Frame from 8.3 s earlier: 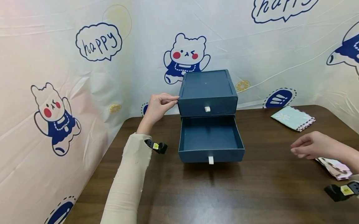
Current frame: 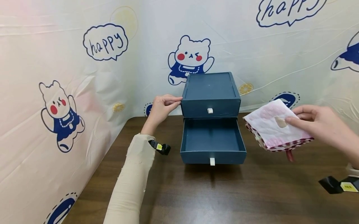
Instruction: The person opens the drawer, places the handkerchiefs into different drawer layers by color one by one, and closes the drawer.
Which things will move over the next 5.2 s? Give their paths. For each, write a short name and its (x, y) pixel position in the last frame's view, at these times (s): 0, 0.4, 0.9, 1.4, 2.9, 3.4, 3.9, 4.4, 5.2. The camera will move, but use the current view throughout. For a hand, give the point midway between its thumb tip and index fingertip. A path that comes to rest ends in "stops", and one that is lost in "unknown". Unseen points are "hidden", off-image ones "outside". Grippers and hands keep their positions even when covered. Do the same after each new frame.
pink and checkered folded handkerchiefs: (277, 126) (267, 119) (254, 115) (236, 114) (205, 128) (207, 131) (210, 133) (209, 136) (211, 138)
right hand: (283, 119) (274, 112) (260, 108) (241, 106) (207, 122) (210, 126) (213, 129) (215, 136) (220, 132)

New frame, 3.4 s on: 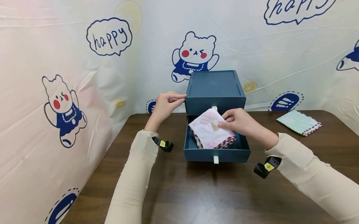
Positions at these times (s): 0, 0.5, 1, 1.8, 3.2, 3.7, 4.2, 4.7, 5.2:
pink and checkered folded handkerchiefs: (211, 129) (214, 132) (214, 135) (216, 136) stops
right hand: (214, 124) (218, 128) (219, 134) (225, 131) (238, 130) (236, 147) (229, 159) (220, 167) (213, 167)

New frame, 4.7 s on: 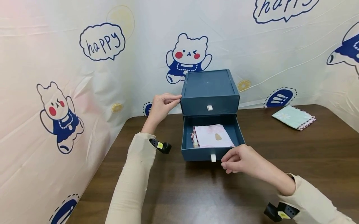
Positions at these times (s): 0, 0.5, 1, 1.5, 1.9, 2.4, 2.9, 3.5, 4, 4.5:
blue drawer with white pull tab: (213, 139) (213, 139) (213, 138) (212, 135) (212, 133) (210, 129) (210, 126) (210, 122) stops
right hand: (216, 165) (209, 165) (208, 160) (208, 155) (208, 151) (207, 141) (206, 132) (205, 128) (209, 134) (207, 140)

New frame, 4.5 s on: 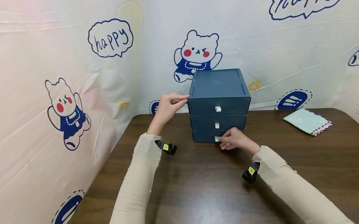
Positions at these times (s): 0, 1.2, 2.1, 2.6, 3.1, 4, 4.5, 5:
blue drawer with white pull tab: (217, 137) (217, 138) (217, 145) (218, 149) (219, 153) (220, 157) stops
right hand: (215, 141) (213, 146) (213, 159) (215, 168) (217, 177) (219, 187) (233, 182) (253, 169)

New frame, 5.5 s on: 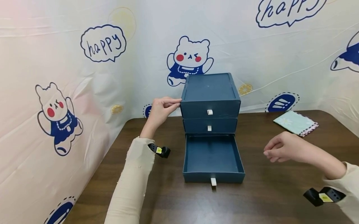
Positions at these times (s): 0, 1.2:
right hand: (261, 155) (285, 129)

